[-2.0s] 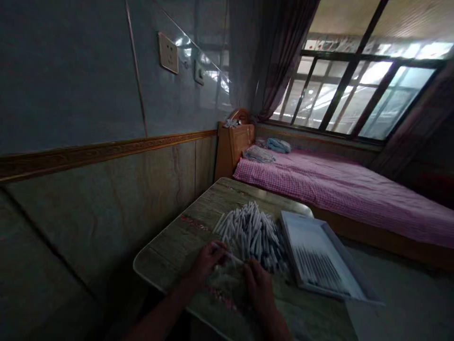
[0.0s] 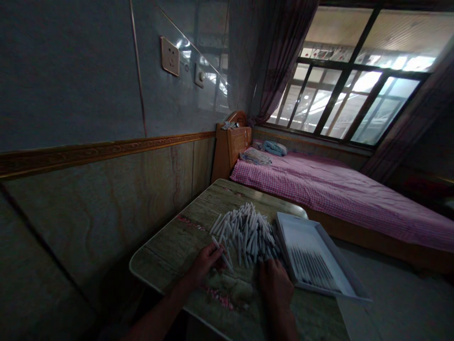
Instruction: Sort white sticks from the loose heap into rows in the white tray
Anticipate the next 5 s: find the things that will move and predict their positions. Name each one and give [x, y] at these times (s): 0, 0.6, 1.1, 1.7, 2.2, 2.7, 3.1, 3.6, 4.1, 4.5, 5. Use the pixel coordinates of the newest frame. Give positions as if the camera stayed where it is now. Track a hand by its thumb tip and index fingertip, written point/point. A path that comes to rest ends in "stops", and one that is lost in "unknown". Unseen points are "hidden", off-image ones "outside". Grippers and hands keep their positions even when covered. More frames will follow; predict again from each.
white pen barrel stick: [221, 253] [217, 246] [207, 237] [208, 237] [208, 236] [209, 240] [225, 257] [219, 246] stops
left hand: [225, 248]/[224, 252] [217, 240]/[217, 244] [207, 233]/[208, 238] [209, 234]/[210, 239] [210, 234]/[210, 240] [212, 237]/[212, 243] [223, 251]/[222, 252] [220, 243]/[218, 246] [220, 245]/[219, 246] [221, 246]/[220, 245] [222, 248]/[221, 248]
right hand: [264, 262]/[265, 269] [274, 265]/[273, 272] [251, 276]/[251, 284] [251, 277]/[251, 286] [251, 278]/[250, 286] [257, 273]/[257, 282] [239, 269]/[239, 275] [285, 277]/[282, 275] [289, 289]/[280, 287] [258, 266]/[254, 263] [241, 263]/[240, 263]

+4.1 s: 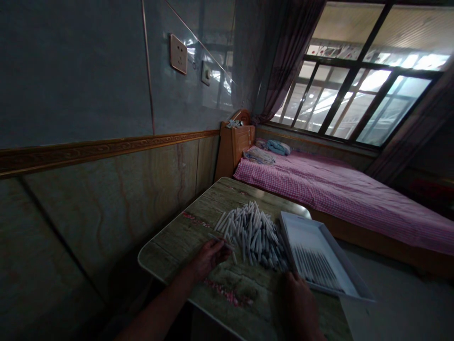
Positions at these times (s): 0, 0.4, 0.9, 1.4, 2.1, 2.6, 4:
left hand: [226, 242]/[224, 243] [226, 244]/[225, 243] [227, 245]/[226, 245] [228, 247]/[227, 246] [231, 250]/[228, 248] [232, 252]/[228, 253] [233, 252]/[229, 252]
right hand: [292, 287]/[283, 285] [262, 264]/[258, 260] [245, 260]/[245, 260] [245, 260]/[245, 260] [244, 261]/[244, 256] [242, 265]/[237, 269] [243, 261]/[238, 269]

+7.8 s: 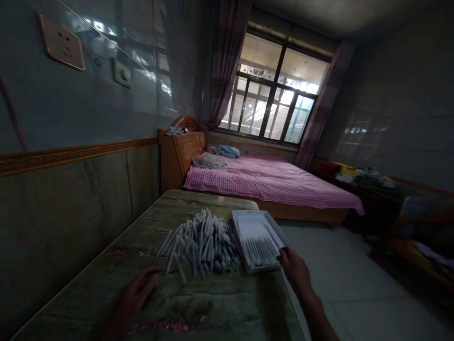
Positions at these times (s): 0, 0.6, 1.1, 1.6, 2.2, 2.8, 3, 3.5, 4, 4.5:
white pen barrel stick: hidden hidden hidden hidden hidden hidden hidden hidden [190, 245] [178, 239]
left hand: [161, 277]/[160, 272] [158, 280]/[155, 276] [159, 280]/[157, 278] [162, 278]/[163, 280] [161, 283]/[165, 284] [174, 277]/[179, 277] [195, 252]/[197, 245] [196, 259]/[202, 248] [194, 248]/[195, 240] [188, 242]/[186, 243]
right hand: [281, 252]/[278, 255] [288, 251]/[287, 255] [285, 254]/[286, 261] [283, 260]/[283, 269] [218, 275]/[215, 270] [216, 277]/[215, 269] [216, 277]/[213, 271] [217, 279]/[211, 276] [220, 274]/[215, 272] [228, 273]/[228, 265]

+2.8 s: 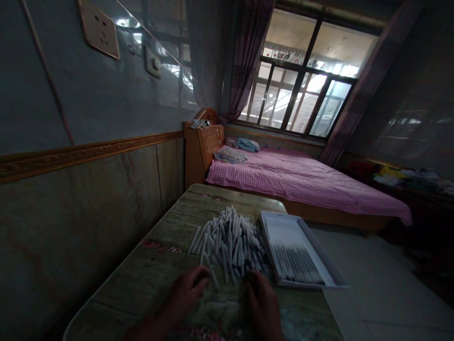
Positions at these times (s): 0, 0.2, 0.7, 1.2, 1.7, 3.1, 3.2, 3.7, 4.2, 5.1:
white pen barrel stick: hidden hidden hidden [220, 246] [209, 239] [212, 237] [212, 238] [212, 237] [214, 238] [224, 245]
left hand: [207, 279]/[212, 279] [227, 255]/[228, 246] [226, 261]/[232, 249] [226, 249]/[224, 240] [220, 243]/[217, 243] [220, 239]/[218, 238] [219, 238]/[218, 238] [219, 237]/[217, 238] [222, 239]/[220, 241] [225, 246]/[224, 244]
right hand: [250, 284]/[247, 274] [250, 284]/[246, 276] [251, 287]/[244, 282] [254, 282]/[248, 279] [262, 282]/[260, 271] [254, 266]/[251, 263] [252, 266]/[249, 264] [251, 266]/[246, 265] [251, 266]/[247, 265] [256, 313]/[245, 308]

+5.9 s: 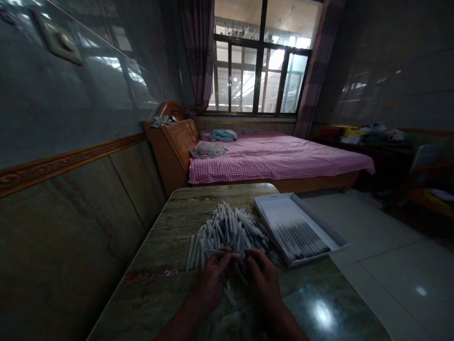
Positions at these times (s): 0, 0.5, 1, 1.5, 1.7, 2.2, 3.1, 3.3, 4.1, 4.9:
white pen barrel stick: [223, 253] [223, 254] [224, 254] [220, 255] [221, 256] [221, 258] [224, 261] [224, 262] [263, 262] [275, 261]
left hand: [232, 254]/[228, 251] [232, 254]/[228, 252] [232, 255]/[229, 252] [233, 257]/[229, 255] [233, 259]/[230, 258] [235, 260]/[233, 262] [240, 264]/[236, 266] [242, 266]/[238, 269] [197, 285]/[194, 281] [216, 272]/[211, 264]
right hand: [248, 259]/[244, 253] [247, 257]/[247, 255] [244, 260]/[244, 258] [246, 263]/[243, 264] [246, 264]/[243, 268] [247, 263]/[244, 277] [247, 269]/[245, 278] [249, 273]/[246, 286] [267, 257]/[256, 267] [282, 267]/[278, 280]

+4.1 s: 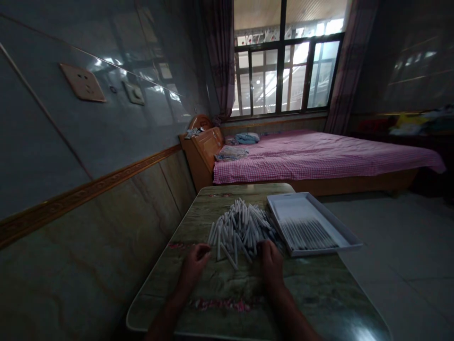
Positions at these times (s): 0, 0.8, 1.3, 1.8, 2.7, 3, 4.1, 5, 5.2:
white pen barrel stick: [263, 244] [274, 246] [270, 247] [253, 248] [245, 253] [245, 253] [242, 254] [246, 253] [246, 254]
left hand: [212, 253]/[211, 251] [228, 250]/[225, 244] [229, 253]/[232, 248] [227, 246]/[223, 242] [228, 252]/[224, 245] [226, 249]/[222, 244] [226, 250]/[222, 244] [229, 253]/[228, 248] [231, 255]/[231, 249]
right hand: [265, 240]/[258, 249] [278, 249]/[276, 261] [275, 250]/[272, 259] [267, 256]/[265, 251] [265, 260]/[260, 256] [265, 261]/[260, 256] [261, 264]/[256, 259] [264, 260]/[259, 257] [264, 260]/[258, 258]

